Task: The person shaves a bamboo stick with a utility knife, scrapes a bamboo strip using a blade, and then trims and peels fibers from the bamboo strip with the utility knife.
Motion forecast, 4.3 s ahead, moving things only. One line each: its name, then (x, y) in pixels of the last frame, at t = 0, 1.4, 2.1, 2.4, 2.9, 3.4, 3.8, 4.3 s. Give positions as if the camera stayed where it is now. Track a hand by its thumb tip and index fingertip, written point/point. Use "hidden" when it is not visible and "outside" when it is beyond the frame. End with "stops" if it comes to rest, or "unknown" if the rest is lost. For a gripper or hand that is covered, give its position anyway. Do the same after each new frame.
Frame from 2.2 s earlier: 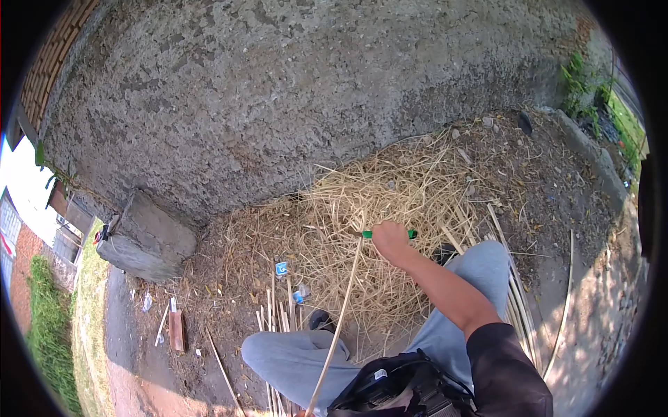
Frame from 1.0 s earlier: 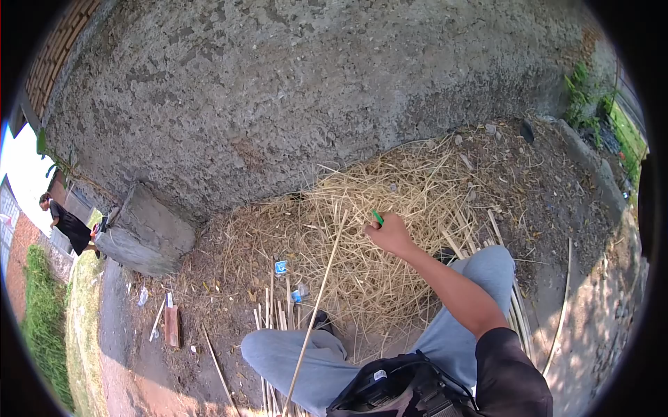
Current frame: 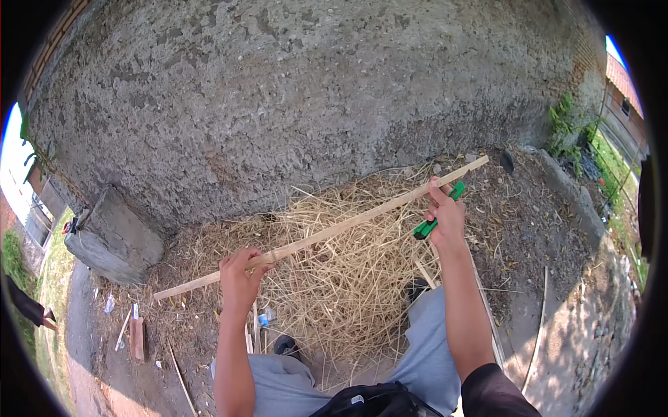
long bamboo strip: (308, 242) (285, 260) (285, 266) (286, 263) (281, 199) (346, 140) (384, 143) (399, 154)
green utility knife: (443, 207) (358, 247) (360, 243) (355, 248) (367, 229) (368, 239) (363, 245) (371, 241)
left hand: (270, 267)/(259, 257) (267, 275)/(255, 266) (278, 276)/(267, 269) (270, 273)/(266, 269) (253, 267)/(247, 264) (288, 275)/(276, 266) (345, 301)/(334, 291) (318, 284)/(311, 286)
right hand: (434, 182)/(432, 180) (361, 244)/(352, 233) (364, 241)/(354, 231) (363, 247)/(351, 240) (354, 227)/(357, 228) (356, 222)/(346, 220) stops

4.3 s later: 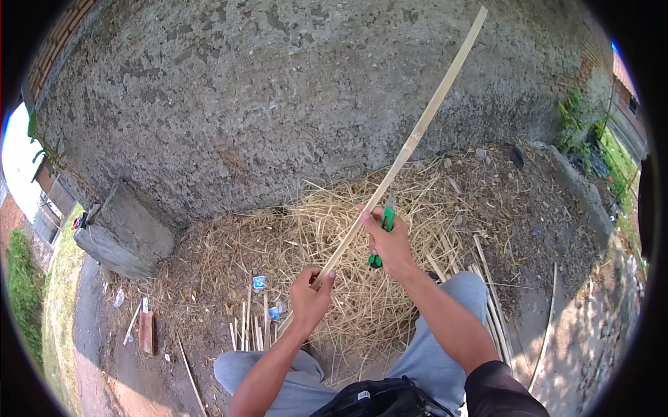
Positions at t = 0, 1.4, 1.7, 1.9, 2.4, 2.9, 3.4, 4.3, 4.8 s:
long bamboo strip: (411, 144) (441, 179) (435, 183) (435, 184) (412, 198) (381, 186) (346, 233) (350, 227) (339, 253)
green utility knife: (384, 229) (422, 215) (421, 215) (401, 226) (378, 241) (365, 236) (370, 264) (369, 259) (365, 262)
left hand: (331, 274)/(324, 275) (268, 266)/(262, 266) (253, 259)/(248, 253) (288, 263)/(273, 248) (322, 273)/(310, 258) (321, 268)/(308, 281) (338, 306)/(333, 328) (326, 328)/(318, 339) (328, 356)/(319, 365)
right hand: (367, 214)/(361, 212) (409, 195)/(406, 204) (403, 199)/(400, 209) (382, 216)/(380, 227) (355, 238)/(352, 244) (349, 248)/(362, 243) (366, 266)/(369, 266) (363, 260)/(361, 255) (360, 261)/(361, 263)

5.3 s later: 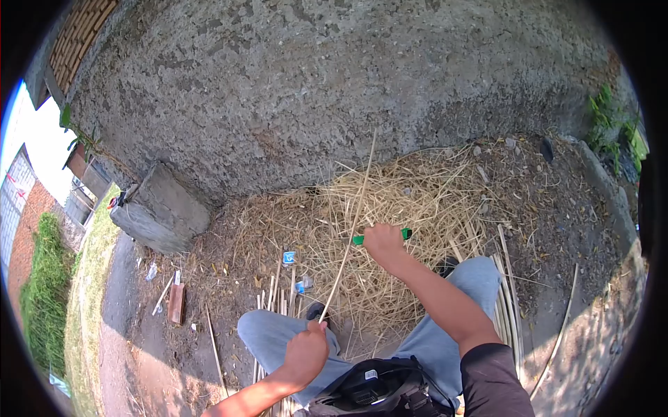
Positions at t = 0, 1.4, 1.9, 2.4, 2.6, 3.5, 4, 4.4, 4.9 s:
long bamboo strip: (348, 251) (358, 236) (360, 228) (349, 219) (348, 220) (353, 241) (352, 246) (345, 247) (342, 226)
green utility knife: (377, 238) (385, 233) (380, 228) (361, 237) (363, 236) (385, 225) (383, 223) (379, 225) (361, 232)
left hand: (325, 327)/(315, 334) (337, 312)/(335, 322) (322, 313)/(318, 320) (338, 304)/(327, 319) (353, 307)/(331, 314) (338, 325)/(332, 316) (342, 325)/(337, 315) (331, 315)/(327, 312) (313, 311)/(310, 310)
right hand: (371, 238)/(373, 241) (384, 235)/(384, 233) (380, 227)/(372, 226) (363, 239)/(361, 235) (364, 240)/(362, 236) (381, 226)/(382, 227) (380, 222)/(381, 226) (375, 231)/(378, 225) (346, 245)/(366, 247)

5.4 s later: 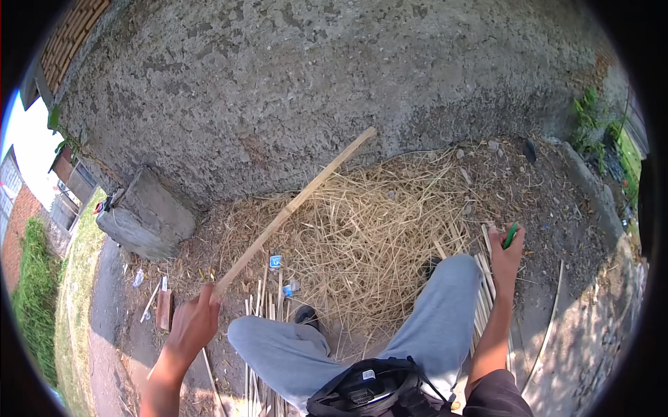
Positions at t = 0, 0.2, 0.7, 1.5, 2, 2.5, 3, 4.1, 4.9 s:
long bamboo strip: (280, 219) (248, 230) (244, 287) (232, 298) (259, 246) (288, 240) (277, 229) (308, 228) (304, 232)
green utility knife: (510, 236) (482, 330) hidden hidden hidden hidden hidden hidden hidden
machete with wooden handle: hidden hidden hidden hidden hidden (551, 316) (389, 266) (342, 259) (344, 263)
left hand: (215, 303)/(209, 290) (172, 307)/(168, 302) (154, 330)/(149, 331) (154, 283)/(144, 284) (230, 214)/(220, 209) (297, 205)/(277, 163) (248, 141)/(262, 187) (290, 137)/(286, 180) (283, 139)/(273, 180)
right hand: (490, 238)/(502, 235) (477, 331)/(481, 325) (446, 379)/(448, 376) (455, 388)/(456, 384) (452, 400)/(454, 393) (522, 351)/(531, 339) (412, 308)/(411, 308) (353, 272)/(353, 283) (355, 282)/(361, 293)

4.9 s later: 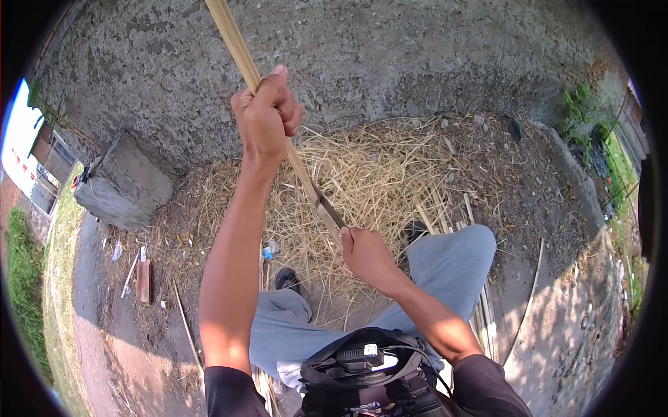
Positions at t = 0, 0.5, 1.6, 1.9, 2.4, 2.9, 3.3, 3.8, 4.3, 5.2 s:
long bamboo strip: (296, 165) (303, 153) (299, 153) (298, 153) (295, 152) (278, 157) (287, 156) (278, 163) (276, 163) (273, 165)
machete with wooden handle: (332, 213) (331, 181) (335, 203) (332, 191) (341, 227) (330, 223) (321, 198) (345, 249) (328, 223) (357, 260)
left hand: (280, 67)/(266, 108) (294, 59)/(276, 100) (298, 63)/(274, 100) unknown
right hand: (344, 232)/(349, 245) (342, 198)/(345, 213) (350, 212)/(348, 225) (342, 208)/(349, 217) (349, 239)/(355, 246) (344, 240)/(349, 248) (334, 223)/(338, 233) (354, 261)/(358, 264) (343, 247)/(347, 252) (364, 270)/(364, 271)

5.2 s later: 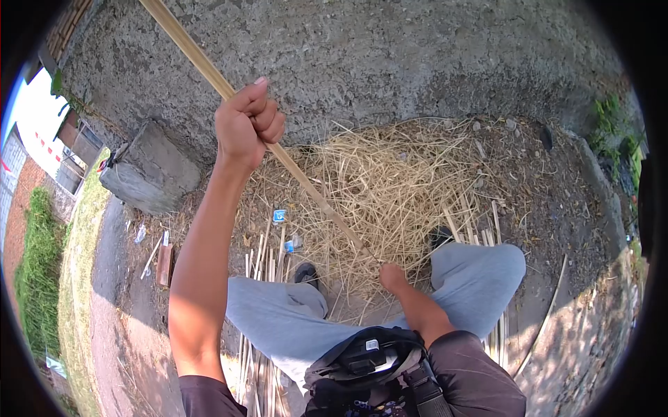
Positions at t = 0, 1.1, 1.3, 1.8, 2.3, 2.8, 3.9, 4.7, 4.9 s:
long bamboo strip: (290, 165) (301, 147) (301, 157) (299, 160) (303, 159) (287, 159) (303, 144) (310, 180) (308, 181)
machete with wooden handle: (378, 262) (373, 252) (359, 231) (385, 271) (377, 256) (381, 267) (355, 170) (353, 231) (351, 227)
left hand: (259, 79)/(241, 115) (292, 72)/(266, 104) (280, 70)/(261, 107) (285, 75)/(261, 111) (278, 79)/(259, 117) (260, 74)/(237, 116) (260, 50)/(294, 69) (258, 60)/(294, 86) (260, 60)/(295, 88)
right hand: (384, 272)/(384, 273) (375, 263)/(378, 273) (364, 245)/(370, 253) (391, 282)/(393, 281) (380, 268)/(382, 275) (388, 284)/(391, 282) (377, 203)/(375, 224) (363, 246)/(369, 262) (362, 238)/(369, 254)

